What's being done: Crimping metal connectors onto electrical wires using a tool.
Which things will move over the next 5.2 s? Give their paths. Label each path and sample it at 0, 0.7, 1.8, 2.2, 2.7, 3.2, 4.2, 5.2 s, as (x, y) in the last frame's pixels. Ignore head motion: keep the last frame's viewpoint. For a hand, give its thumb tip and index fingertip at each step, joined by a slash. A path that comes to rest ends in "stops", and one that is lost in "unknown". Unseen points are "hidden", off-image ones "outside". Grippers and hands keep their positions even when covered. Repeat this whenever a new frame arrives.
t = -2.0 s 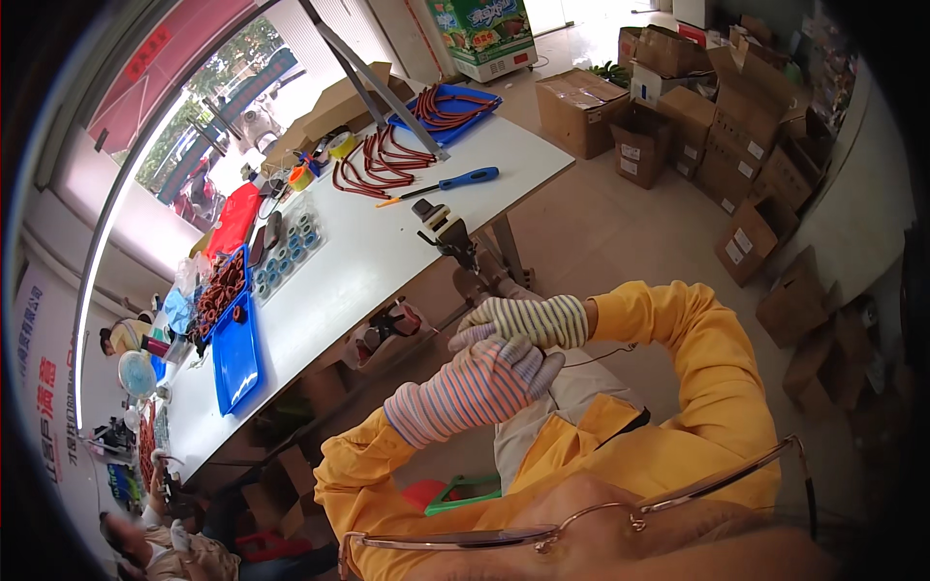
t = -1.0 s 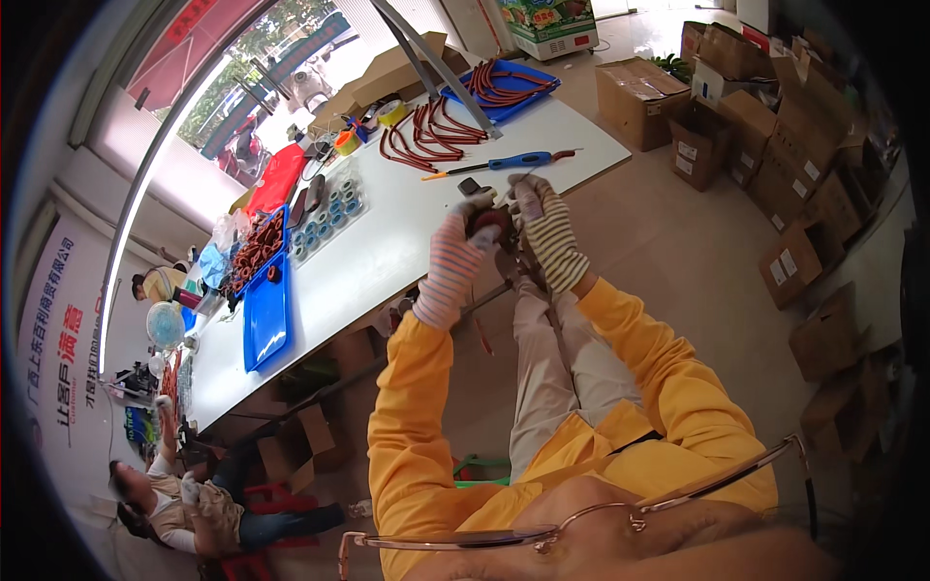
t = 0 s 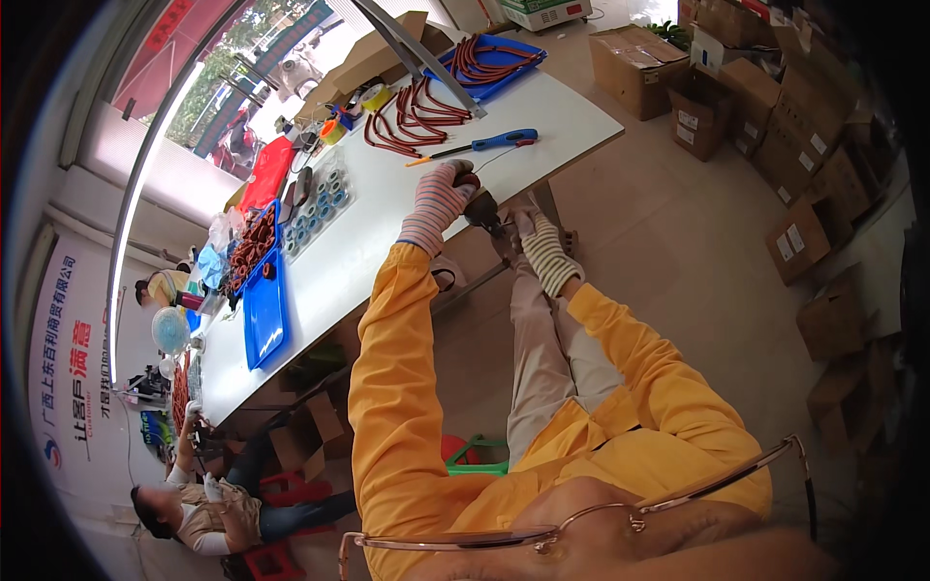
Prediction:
blue-handled hook tool with orange tip: (477, 145) (477, 145) (477, 145) (477, 145) (477, 145) (477, 145) (565, 106) (492, 252)
left hand: (470, 189)/(469, 166) (481, 181)/(476, 164) (492, 175)/(490, 159) (483, 150)/(482, 135) (550, 165)/(562, 182) (560, 168)/(549, 172) (553, 159)/(545, 167) (509, 143)/(512, 155)
right hand: (512, 219)/(509, 214) (493, 244)/(494, 234) (495, 204)/(505, 180) (505, 198)/(514, 184) (513, 232)/(517, 210) (525, 232)/(522, 231) (589, 127)/(585, 125) (564, 298)/(547, 292)

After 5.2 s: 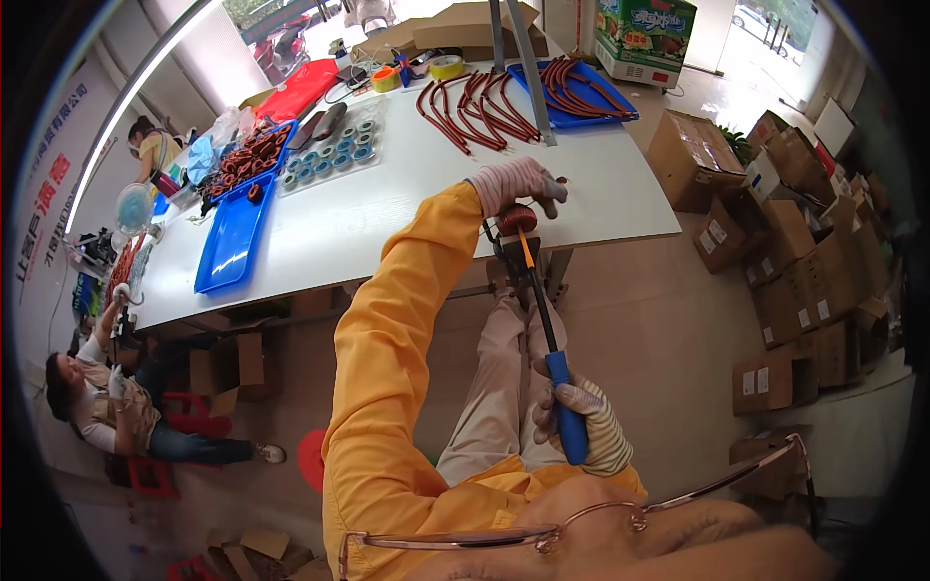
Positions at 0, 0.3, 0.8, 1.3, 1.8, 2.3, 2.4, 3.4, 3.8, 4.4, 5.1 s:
blue-handled hook tool with orange tip: (552, 349) (553, 323) (566, 378) (657, 577) (623, 577) (540, 457) (540, 453) (551, 455) (555, 480) (614, 567) (585, 441)
thin copper wire with red sleeve: (546, 189) (557, 177) (491, 229) (560, 237) (531, 260) (482, 288) (481, 293) (508, 301) (523, 302) (567, 342) (409, 153)
left hand: (566, 191)/(559, 201) (572, 184)/(572, 188) (492, 237)/(494, 216) (525, 251)/(494, 221) (575, 252)/(567, 237) (448, 291)/(487, 263) (451, 293)/(493, 263) (483, 304)/(524, 258) (529, 313)/(536, 260) (550, 297)/(584, 274) (425, 165)/(451, 148)
right hand: (565, 384)/(544, 365) (566, 364)/(544, 342) (564, 386)/(546, 362) (650, 555)/(629, 558) (606, 540)/(609, 508) (527, 478)/(540, 441) (529, 470)/(545, 432) (543, 455)/(563, 420) (546, 477)/(560, 442) (602, 572)/(602, 548) (578, 433)/(586, 403)

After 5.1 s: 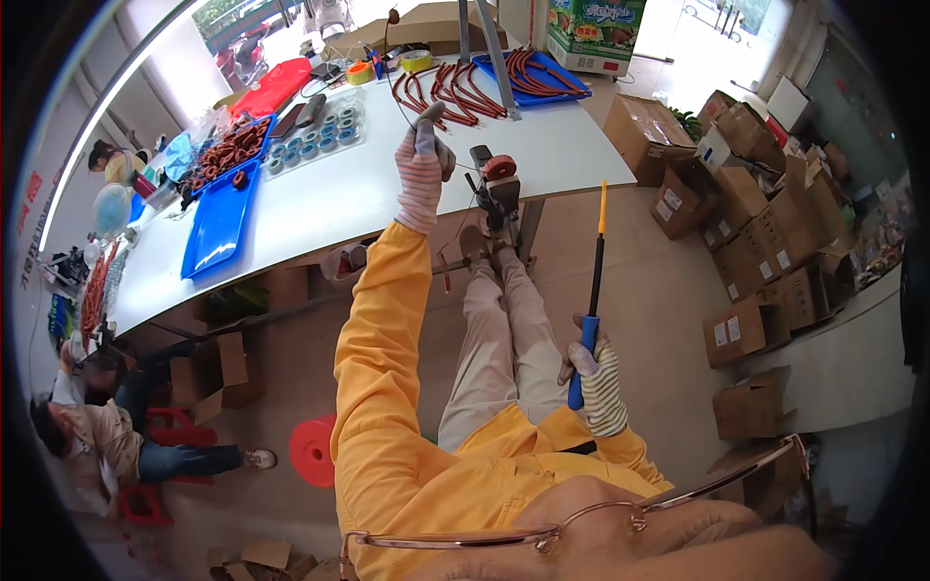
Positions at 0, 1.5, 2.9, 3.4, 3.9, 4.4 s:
blue-handled hook tool with orange tip: (593, 305) (579, 262) (572, 339) (596, 336) (560, 243) (535, 272)
thin copper wire with red sleeve: (410, 113) (492, 132) (509, 204) (457, 138) (490, 124) (477, 130)
left hand: (426, 120)/(445, 109) (502, 106)/(521, 117) (484, 192)/(497, 166) (459, 138)/(464, 115) (498, 108)/(509, 109) (475, 138)/(479, 131)
right hand: (576, 345)/(577, 322) (597, 295)/(586, 285) (582, 386)/(573, 379) (592, 372)/(588, 356) (571, 274)/(560, 265) (545, 305)/(533, 300)

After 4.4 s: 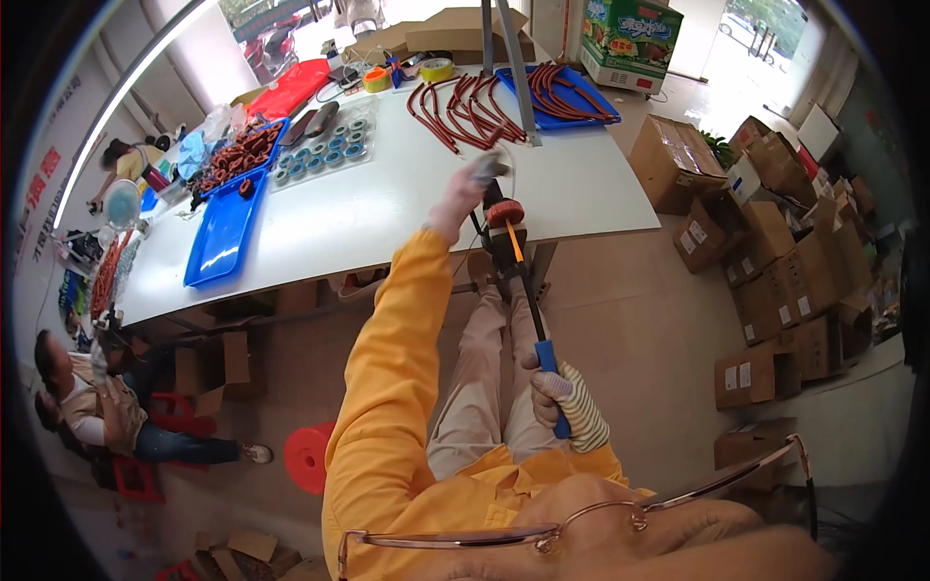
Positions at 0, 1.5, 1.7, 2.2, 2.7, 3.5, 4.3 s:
blue-handled hook tool with orange tip: (541, 334) (557, 289) (555, 294) (554, 376) (609, 387) (550, 368) (546, 305)
thin copper wire with red sleeve: (501, 163) (526, 155) (537, 163) (528, 235) (547, 232) (499, 197) (512, 164)
left hand: (498, 173)/(504, 164) (540, 147)/(550, 154) (549, 159)/(556, 167) (513, 246)/(536, 220) (528, 223)/(544, 215) (513, 199)/(515, 175) (521, 168)/(529, 156)
right hand: (545, 373)/(535, 362) (564, 321)/(551, 319) (560, 327)/(548, 326) (556, 419)/(552, 419) (592, 413)/(589, 408) (548, 403)/(545, 402) (543, 333)/(545, 336)

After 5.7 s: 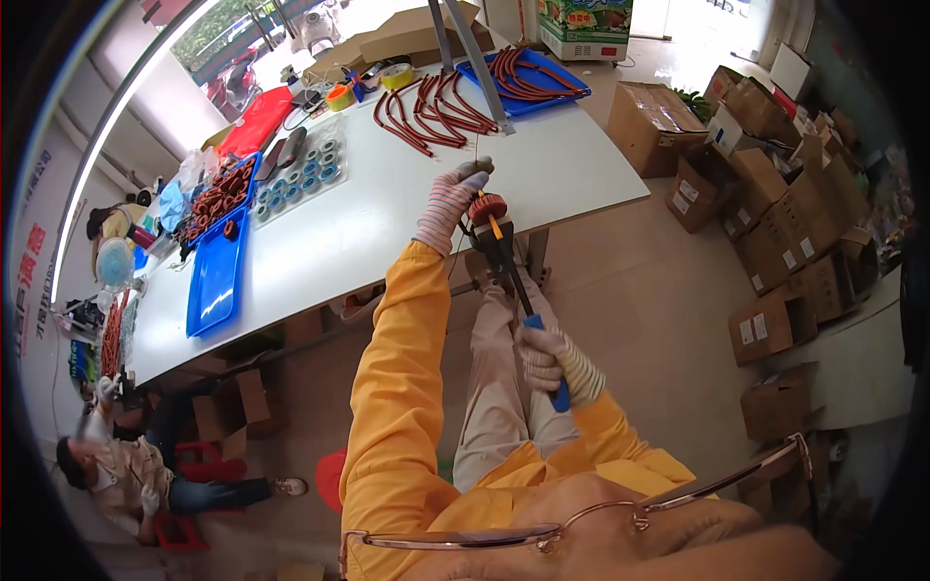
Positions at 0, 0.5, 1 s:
blue-handled hook tool with orange tip: (527, 306) (592, 432) (523, 296)
thin copper wire with red sleeve: (477, 163) (501, 269) (466, 164)
left hand: (485, 171)/(487, 159) (499, 258)/(520, 249) (477, 170)/(482, 158)
right hand: (530, 338)/(532, 344) (588, 463)/(593, 462) (522, 325)/(526, 331)

